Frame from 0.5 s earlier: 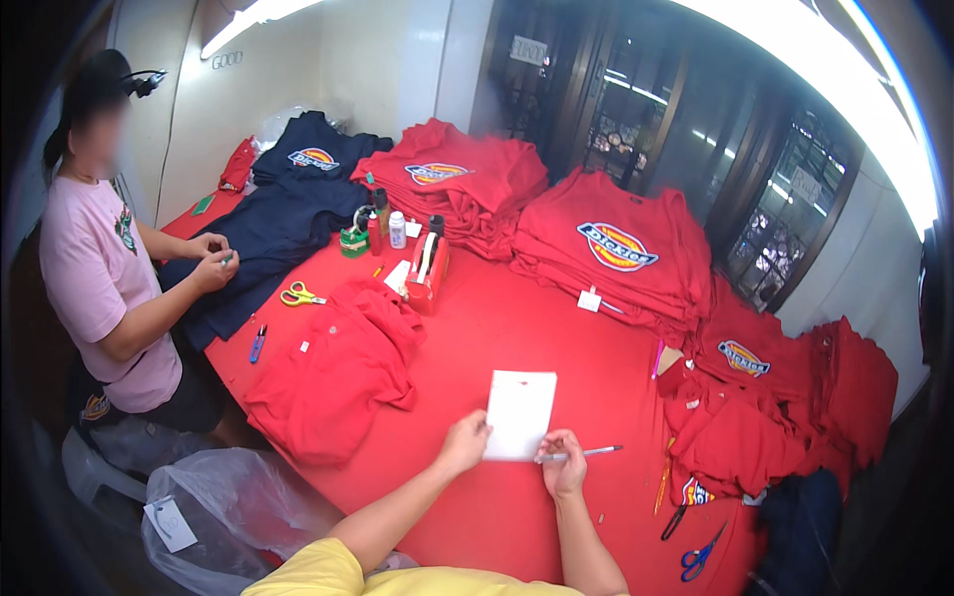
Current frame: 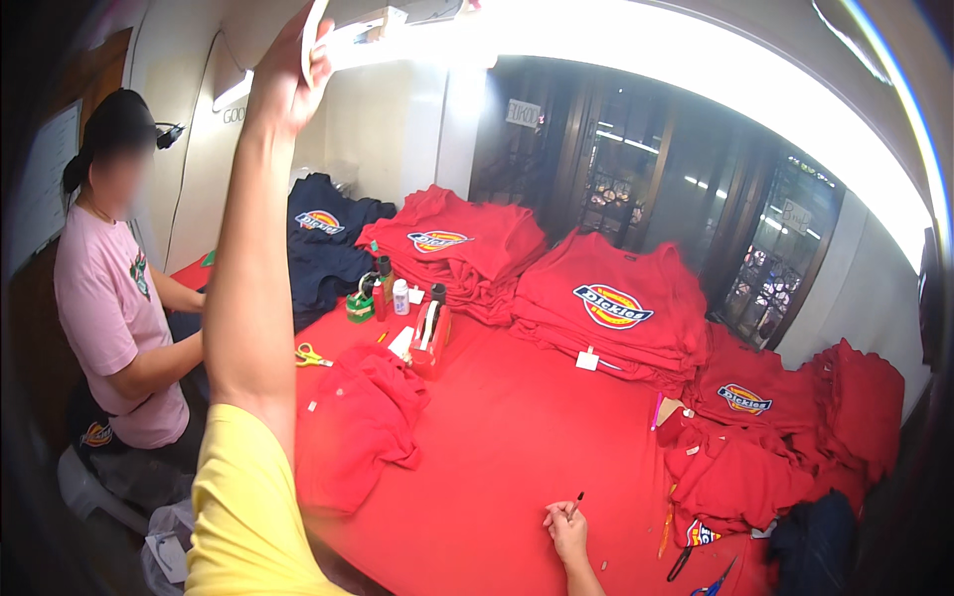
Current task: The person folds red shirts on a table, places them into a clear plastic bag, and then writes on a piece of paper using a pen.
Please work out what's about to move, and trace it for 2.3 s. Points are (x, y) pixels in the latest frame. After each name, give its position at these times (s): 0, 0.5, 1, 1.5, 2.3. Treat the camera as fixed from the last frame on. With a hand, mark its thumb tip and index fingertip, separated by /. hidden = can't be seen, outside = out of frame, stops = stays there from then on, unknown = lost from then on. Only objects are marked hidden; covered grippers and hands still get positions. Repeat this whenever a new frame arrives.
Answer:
white paper notepad: (312, 36) (357, 1) (357, 13) (371, 26) hidden
pen with black tip: (574, 508) (577, 507) (576, 506) (574, 511) (479, 406)
left hand: (304, 35)/(317, 24) outside/(387, 2) outside/(393, 4) (365, 20)/(375, 14) (478, 410)/(478, 396)
right hand: (556, 508)/(550, 512) (559, 508)/(553, 511) (559, 508)/(553, 511) (556, 510)/(552, 512) (488, 483)/(502, 454)

